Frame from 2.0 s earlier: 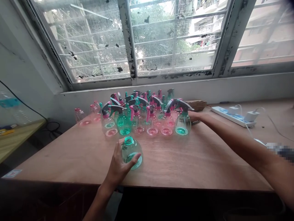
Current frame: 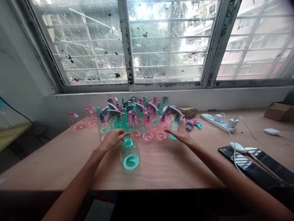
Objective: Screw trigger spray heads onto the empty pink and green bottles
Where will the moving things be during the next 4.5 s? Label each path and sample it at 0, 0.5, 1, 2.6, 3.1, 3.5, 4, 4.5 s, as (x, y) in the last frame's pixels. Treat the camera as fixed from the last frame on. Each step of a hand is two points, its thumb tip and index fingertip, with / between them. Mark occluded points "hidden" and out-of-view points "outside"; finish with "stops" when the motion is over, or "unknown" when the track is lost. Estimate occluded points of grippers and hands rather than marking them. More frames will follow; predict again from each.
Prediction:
clear green ribbed bottle: (130, 155) (130, 155) (130, 155) (154, 157) (157, 160) (158, 162) (159, 162) (161, 163)
teal and black trigger spray head: (197, 125) (197, 125) (197, 125) (207, 117) (225, 135) (228, 137) (189, 163) (188, 169)
pale green bottle with spray head: (175, 128) (172, 122) (173, 123) stops
left hand: (131, 132)/(125, 138) (134, 136)/(133, 133) (145, 136)/(145, 133) (160, 172)/(150, 147) (158, 173)/(152, 147) (158, 178)/(153, 149) (159, 179)/(151, 147) (162, 175)/(153, 147)
right hand: (165, 129)/(182, 114) (162, 121)/(176, 112) (165, 126)/(181, 113) (205, 109)/(208, 106) (216, 132)/(225, 122) (220, 138)/(233, 129) (182, 162)/(185, 156) (181, 166)/(181, 162)

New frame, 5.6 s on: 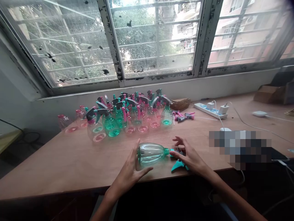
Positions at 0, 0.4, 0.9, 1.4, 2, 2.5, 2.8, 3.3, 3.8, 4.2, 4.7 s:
clear green ribbed bottle: (152, 154) (152, 154) (152, 154) (153, 154) (154, 157) (155, 156) (157, 156) (156, 157) stops
teal and black trigger spray head: (180, 159) (182, 159) (181, 158) (181, 156) (183, 156) (183, 159) (183, 159) (185, 159) stops
left hand: (151, 166)/(139, 139) (151, 165)/(139, 138) (151, 165)/(140, 139) (151, 166)/(141, 140) (151, 169)/(143, 142) (151, 170)/(142, 141) (151, 169)/(140, 141) (153, 170)/(144, 141) (153, 170)/(145, 141) (153, 171)/(145, 142) (151, 172)/(143, 143)
right hand: (172, 149)/(175, 139) (194, 134)/(204, 128) (180, 155)/(181, 145) (175, 154)/(174, 145) (173, 154)/(174, 151) (173, 159)/(174, 156) (175, 157)/(174, 153) (174, 158)/(175, 155) (176, 157)/(175, 154) (176, 159)/(175, 155) (176, 159)/(176, 157)

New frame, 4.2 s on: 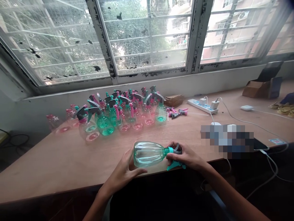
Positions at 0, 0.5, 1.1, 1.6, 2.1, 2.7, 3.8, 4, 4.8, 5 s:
left hand: (146, 168)/(138, 140) (144, 168)/(136, 141) (147, 174)/(135, 140) (146, 174)/(136, 141) (146, 173)/(135, 141) (144, 170)/(136, 141) (142, 167)/(136, 140) (145, 172)/(135, 140) (144, 171)/(136, 140) (143, 168)/(137, 142)

